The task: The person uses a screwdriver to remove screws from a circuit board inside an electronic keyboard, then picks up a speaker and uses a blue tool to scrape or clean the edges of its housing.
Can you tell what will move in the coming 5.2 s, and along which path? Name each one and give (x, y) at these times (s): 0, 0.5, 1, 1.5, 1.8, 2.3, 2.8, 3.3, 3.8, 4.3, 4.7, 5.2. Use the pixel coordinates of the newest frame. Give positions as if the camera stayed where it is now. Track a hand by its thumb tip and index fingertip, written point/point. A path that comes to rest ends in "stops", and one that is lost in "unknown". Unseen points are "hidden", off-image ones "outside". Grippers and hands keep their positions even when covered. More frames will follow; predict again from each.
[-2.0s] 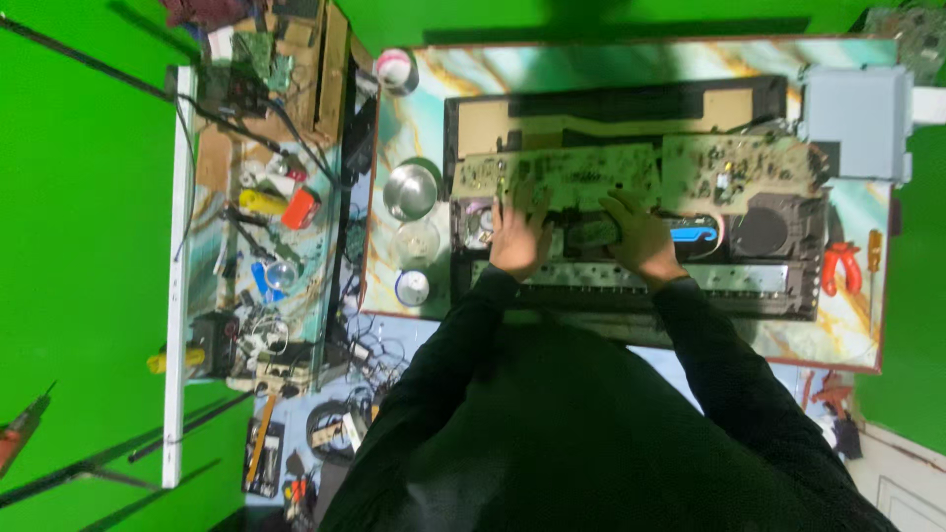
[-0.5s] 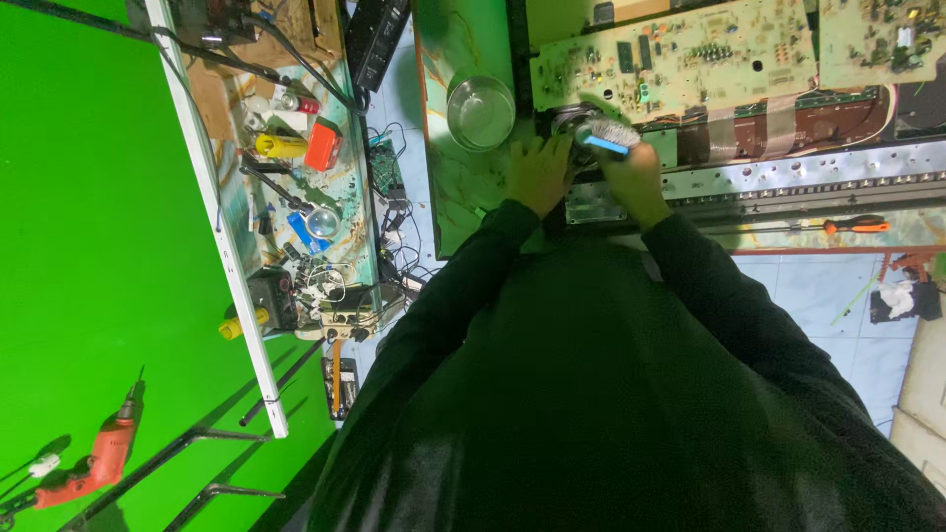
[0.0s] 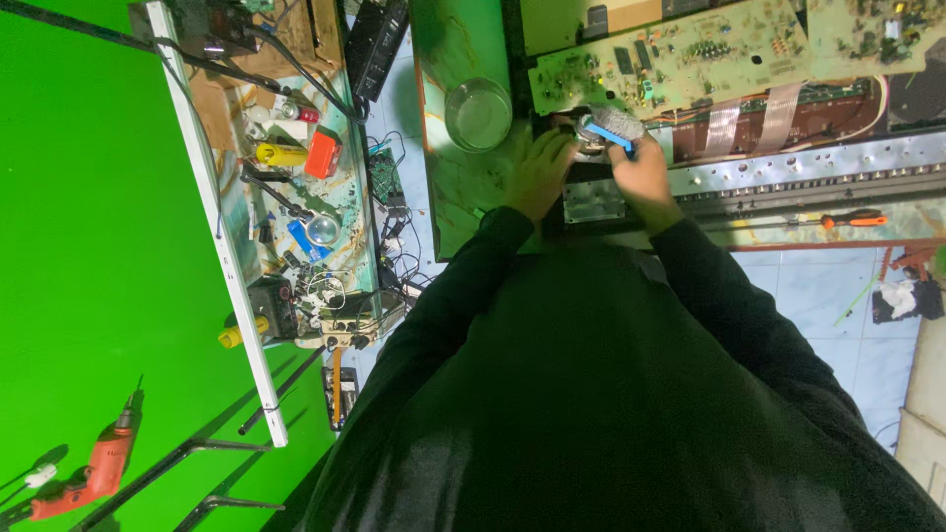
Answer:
blue cleaning brush: (610, 134) (631, 124) (670, 137) (683, 134) (714, 128) (679, 176) (668, 142) (660, 158) (653, 172) (665, 165) (662, 175) (658, 158)
small round speaker: (587, 136) (598, 145) (634, 160) (637, 167) (635, 166) (638, 162) (635, 165) (632, 172) (627, 155) (638, 164) (634, 156) (643, 147)
left hand: (572, 164)/(574, 146) (585, 151)/(584, 137) (611, 149)/(601, 149) (578, 152)/(639, 132) (589, 149)/(641, 134) (589, 145)/(640, 134) (596, 144)/(640, 134) (597, 136)/(635, 130) (594, 132)/(637, 130) (603, 136)/(639, 139) (600, 126)/(642, 125) (604, 119)/(647, 118)
right hand: (615, 144)/(614, 131) (632, 133)/(629, 118) (670, 144)/(685, 99) (671, 143)/(666, 120) (694, 153)/(694, 107) (684, 168)/(671, 136) (667, 167)/(658, 132) (665, 174)/(654, 140) (660, 181)/(659, 156) (667, 183)/(657, 153) (672, 186)/(667, 159) (667, 174)/(662, 143)

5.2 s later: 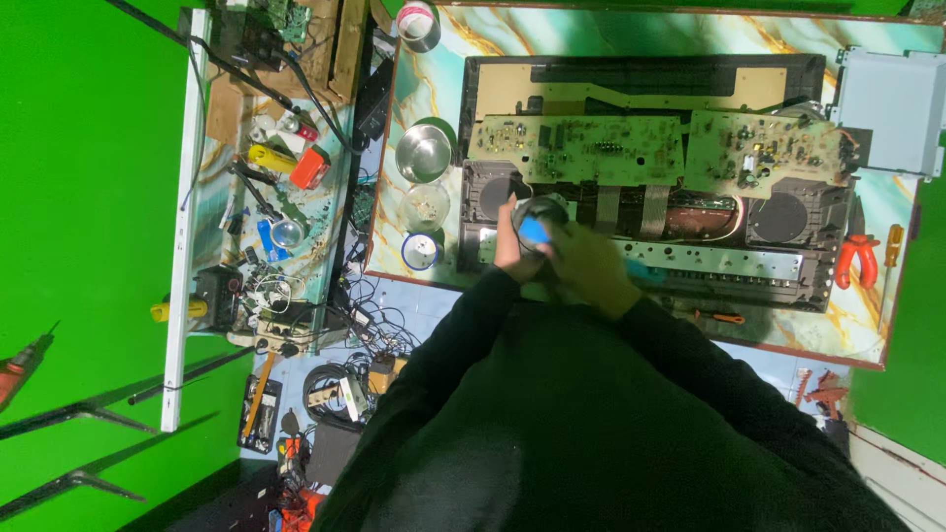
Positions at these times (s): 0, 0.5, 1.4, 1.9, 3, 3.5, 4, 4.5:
blue cleaning brush: (540, 233) (562, 216) (559, 217) (516, 239) (495, 221) (510, 211) (513, 203) (515, 197)
small round speaker: (540, 226) (542, 231) (538, 232) (512, 220) (504, 218) (503, 218) (506, 230) (508, 230)
left hand: (511, 196)/(544, 204) (515, 200)/(543, 204) (513, 196)/(541, 201) (498, 192)/(524, 201) (497, 235)/(495, 181) (512, 251)/(489, 183) (492, 198)/(517, 212) (489, 198)/(515, 212)
right hand: (546, 249)/(547, 224) (567, 234)/(564, 213) (558, 236)/(560, 211) (530, 257)/(530, 222) (493, 232)/(506, 207) (501, 223)/(514, 221) (504, 218)/(521, 219) (509, 219)/(523, 213)

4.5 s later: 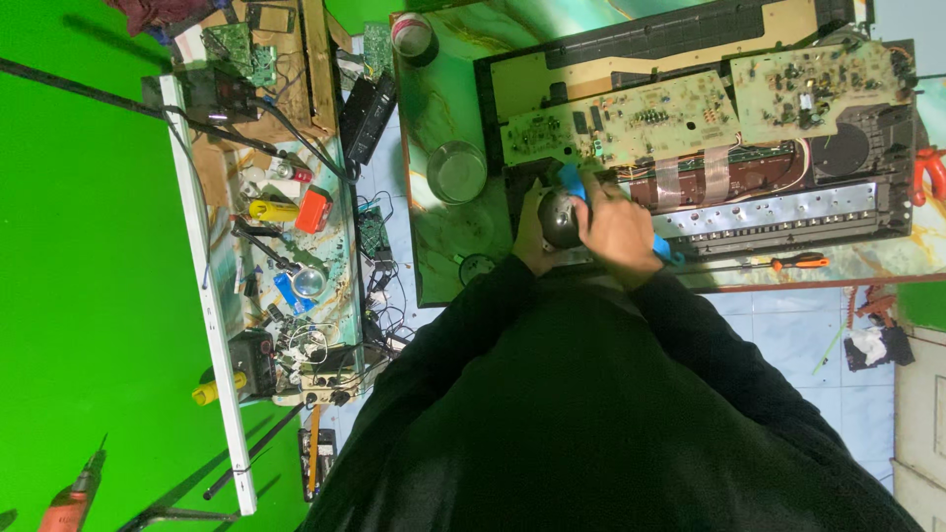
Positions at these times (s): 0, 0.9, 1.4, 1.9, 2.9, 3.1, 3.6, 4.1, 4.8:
blue cleaning brush: (573, 183) (579, 190) (594, 192) (572, 207) (584, 193) (592, 198) (580, 192) (596, 207) (615, 213)
left hand: (533, 189)/(566, 197) (542, 194)/(571, 198) (541, 199)/(561, 192) (542, 200)/(559, 193) (572, 228)/(564, 192) (583, 243)/(564, 191) (555, 199)/(560, 177) (538, 187)/(562, 178) (530, 185)/(569, 176)
right hand: (574, 209)/(585, 198) (575, 212)/(586, 184) (591, 206)/(602, 177) (571, 216)/(580, 188) (587, 209)/(595, 178) (589, 212)/(598, 180) (578, 211)/(599, 204) (598, 219)/(608, 193) (622, 233)/(622, 201)

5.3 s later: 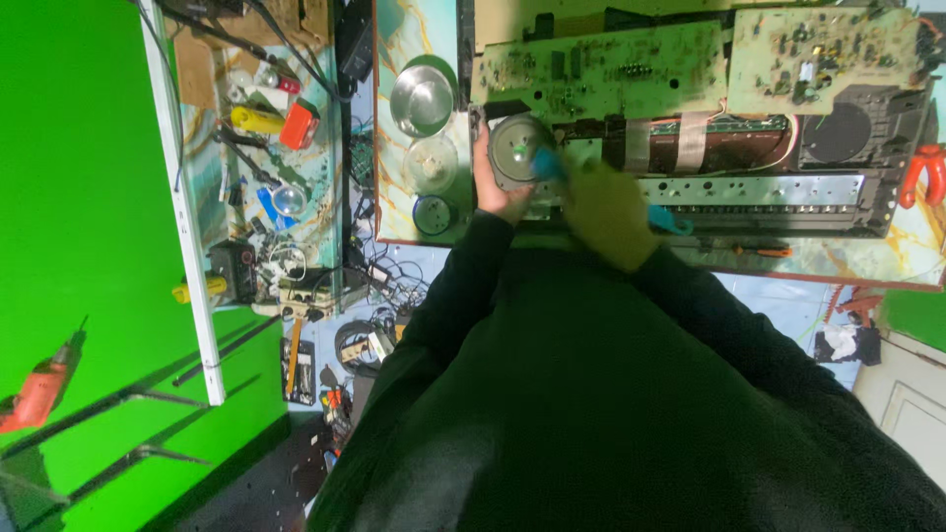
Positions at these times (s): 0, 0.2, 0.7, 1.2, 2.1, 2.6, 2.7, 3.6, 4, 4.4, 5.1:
blue cleaning brush: (550, 166) (529, 184) (534, 142) (524, 176) (527, 129) (528, 138) (538, 115) (538, 142) (564, 114) (566, 121) (566, 140)
left hand: (481, 123)/(517, 118) (502, 134)/(506, 118) (504, 125)/(525, 118) (521, 149)/(525, 141) (527, 161)/(532, 151) (514, 143)/(528, 142) (519, 143)/(534, 139) (519, 146)/(534, 133) (526, 148)/(538, 131) (521, 147)/(539, 132) (507, 138)/(523, 126)
right hand: (553, 181)/(567, 152) (536, 201)/(540, 166) (534, 170)/(542, 137) (527, 197)/(527, 157) (530, 156)/(539, 129) (537, 149)/(547, 117) (538, 145)/(548, 110) (543, 152)/(551, 113) (563, 136)/(574, 97) (561, 141)/(573, 99) (563, 164)/(574, 134)

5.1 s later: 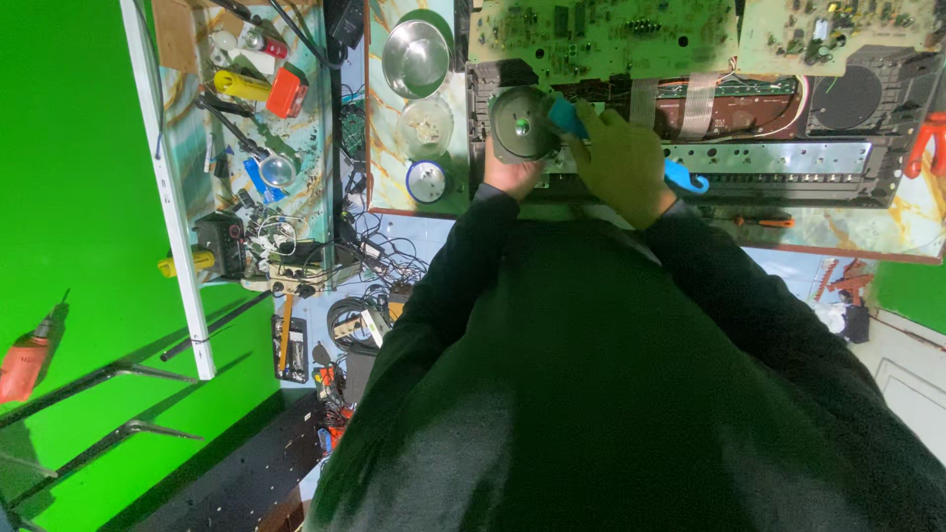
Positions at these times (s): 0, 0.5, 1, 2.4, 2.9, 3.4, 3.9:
blue cleaning brush: (569, 120) (534, 150) (533, 129) (535, 120) (571, 111) (592, 119) (599, 129)
small round speaker: (523, 124) (520, 121) (526, 132) (526, 136) (543, 123) stops
left hand: (506, 118)/(523, 106) (518, 127)/(526, 113) (522, 141)/(530, 135) (517, 122)/(530, 123) (518, 112)/(543, 132) (482, 113)/(489, 107) (493, 124)/(524, 104)
right hand: (565, 145)/(577, 113) (541, 171)/(541, 129) (537, 158)/(546, 122) (541, 141)/(547, 104) (539, 144)/(549, 120) (569, 128)/(572, 138) (574, 124)/(569, 126)

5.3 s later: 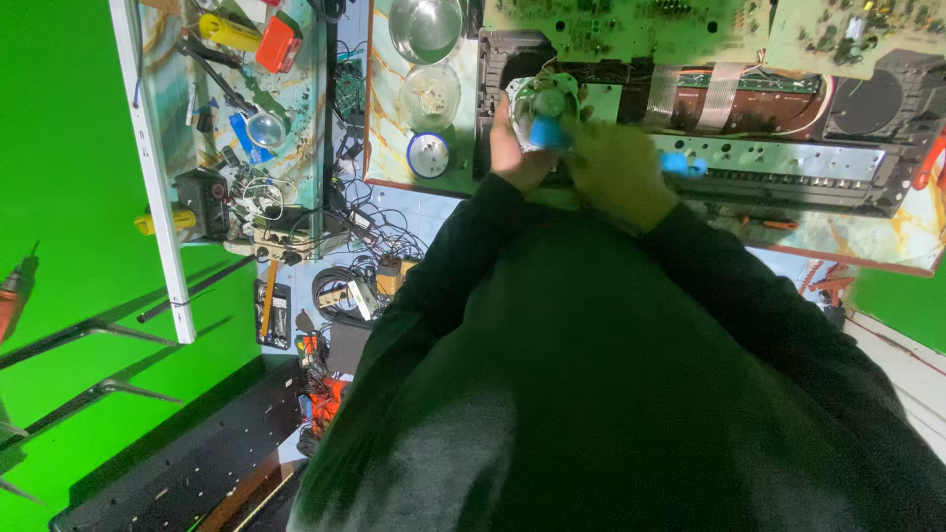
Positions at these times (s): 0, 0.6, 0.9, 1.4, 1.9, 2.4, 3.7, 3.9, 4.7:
blue cleaning brush: (556, 134) (551, 130) (539, 140) (573, 125) (542, 151) (576, 132) (564, 112) (576, 108) (561, 100)
small round speaker: (544, 109) (534, 98) (532, 105) (532, 105) (531, 111) (524, 115) (528, 111) (534, 121) (523, 120)
right hand: (567, 154)/(570, 115) (560, 152)/(566, 113) (550, 159)/(556, 128) (572, 140)/(578, 107) (547, 171)/(541, 133) (559, 148)/(577, 118) (546, 144)/(566, 159) (558, 145)/(577, 165) (564, 150)/(572, 161)

